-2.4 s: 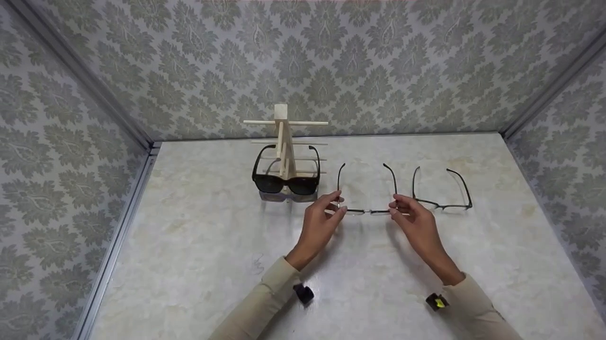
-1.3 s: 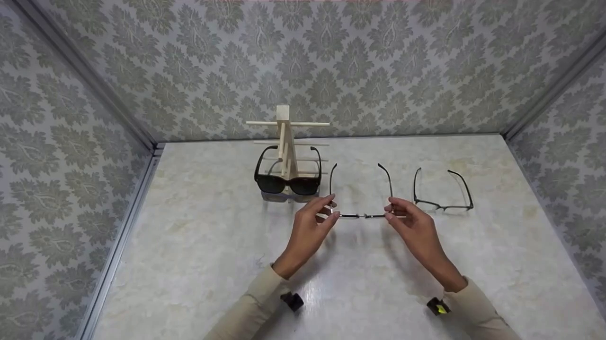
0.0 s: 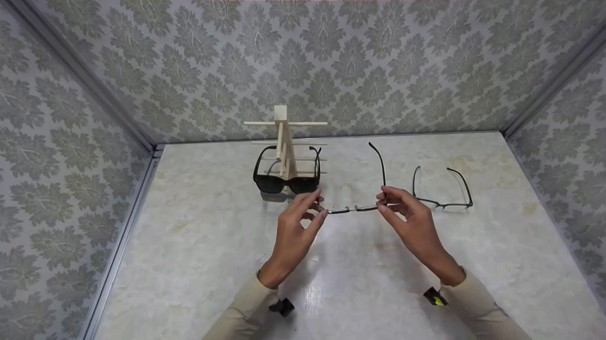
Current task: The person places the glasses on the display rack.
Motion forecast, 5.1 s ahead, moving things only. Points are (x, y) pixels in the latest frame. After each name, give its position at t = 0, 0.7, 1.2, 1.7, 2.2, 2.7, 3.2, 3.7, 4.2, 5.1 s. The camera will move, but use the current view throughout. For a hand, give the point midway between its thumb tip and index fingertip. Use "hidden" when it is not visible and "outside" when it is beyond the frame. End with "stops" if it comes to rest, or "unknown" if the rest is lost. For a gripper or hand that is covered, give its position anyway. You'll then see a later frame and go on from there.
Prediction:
black full-rim eyeglasses: (351, 209) (336, 208) (325, 207) (313, 202) (306, 195) (299, 189) (294, 181) (289, 175) (285, 170) (283, 170)
left hand: (321, 199) (303, 200) (291, 198) (277, 190) (269, 181) (262, 172) (258, 164) (253, 156) (249, 150) (250, 149)
right hand: (373, 197) (358, 195) (349, 194) (338, 188) (332, 182) (327, 176) (323, 171) (317, 165) (312, 162) (307, 162)

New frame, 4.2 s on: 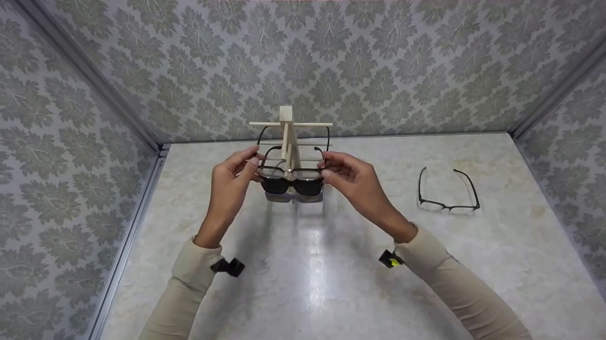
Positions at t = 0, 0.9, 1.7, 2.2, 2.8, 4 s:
left hand: (254, 151) (255, 149) (259, 151) (258, 150) (258, 152) (252, 174)
right hand: (317, 163) (312, 162) (314, 164) (314, 164) (316, 164) (353, 173)

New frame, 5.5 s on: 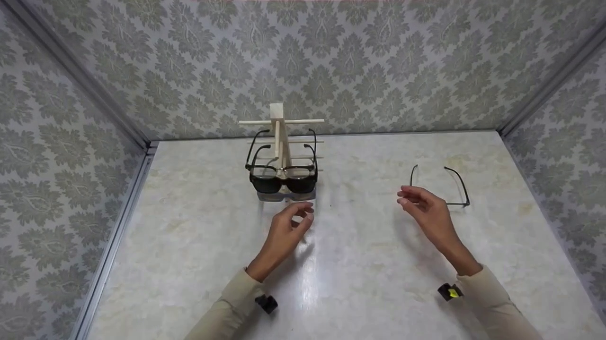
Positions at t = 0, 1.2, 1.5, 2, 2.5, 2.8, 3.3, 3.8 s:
left hand: (308, 208) (350, 206) (358, 205) (373, 203) (383, 202) (390, 202) (395, 198) (402, 200)
right hand: (393, 193) (447, 201) (456, 198) (462, 197) (464, 199) (462, 199) (457, 200) (456, 199)

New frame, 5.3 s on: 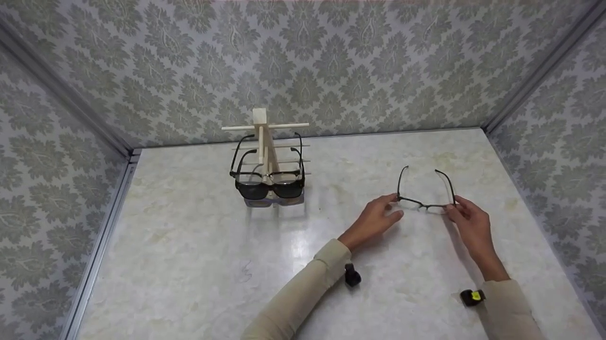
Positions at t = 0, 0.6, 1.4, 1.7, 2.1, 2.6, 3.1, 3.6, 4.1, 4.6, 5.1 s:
thin half-rim eyeglasses: (424, 205) (423, 206) (402, 209) (395, 210) (388, 213) (381, 215) (374, 216) (370, 215) (368, 211) (366, 208) (365, 202)
left hand: (395, 200) (391, 199) (371, 201) (365, 201) (359, 204) (351, 204) (345, 203) (342, 202) (338, 198) (336, 192) (334, 185)
right hand: (445, 198) (442, 198) (421, 198) (414, 199) (407, 201) (399, 204) (392, 206) (389, 206) (387, 202) (386, 198) (387, 192)

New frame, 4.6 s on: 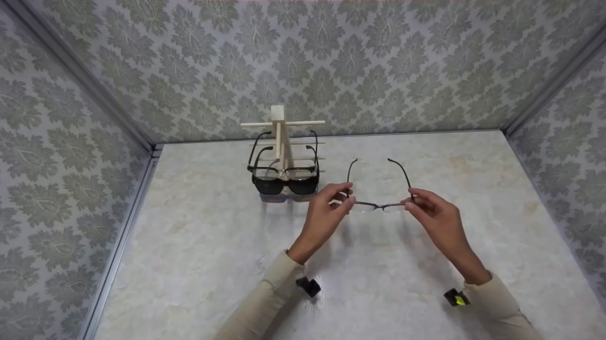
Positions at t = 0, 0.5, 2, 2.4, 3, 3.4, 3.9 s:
thin half-rim eyeglasses: (380, 206) (379, 199) (361, 186) (354, 180) (342, 174) (330, 169) (316, 163)
left hand: (350, 189) (348, 182) (327, 167) (318, 162) (303, 154) (289, 148) (272, 141)
right hand: (400, 196) (401, 190) (389, 175) (383, 170) (372, 163) (361, 158) (347, 151)

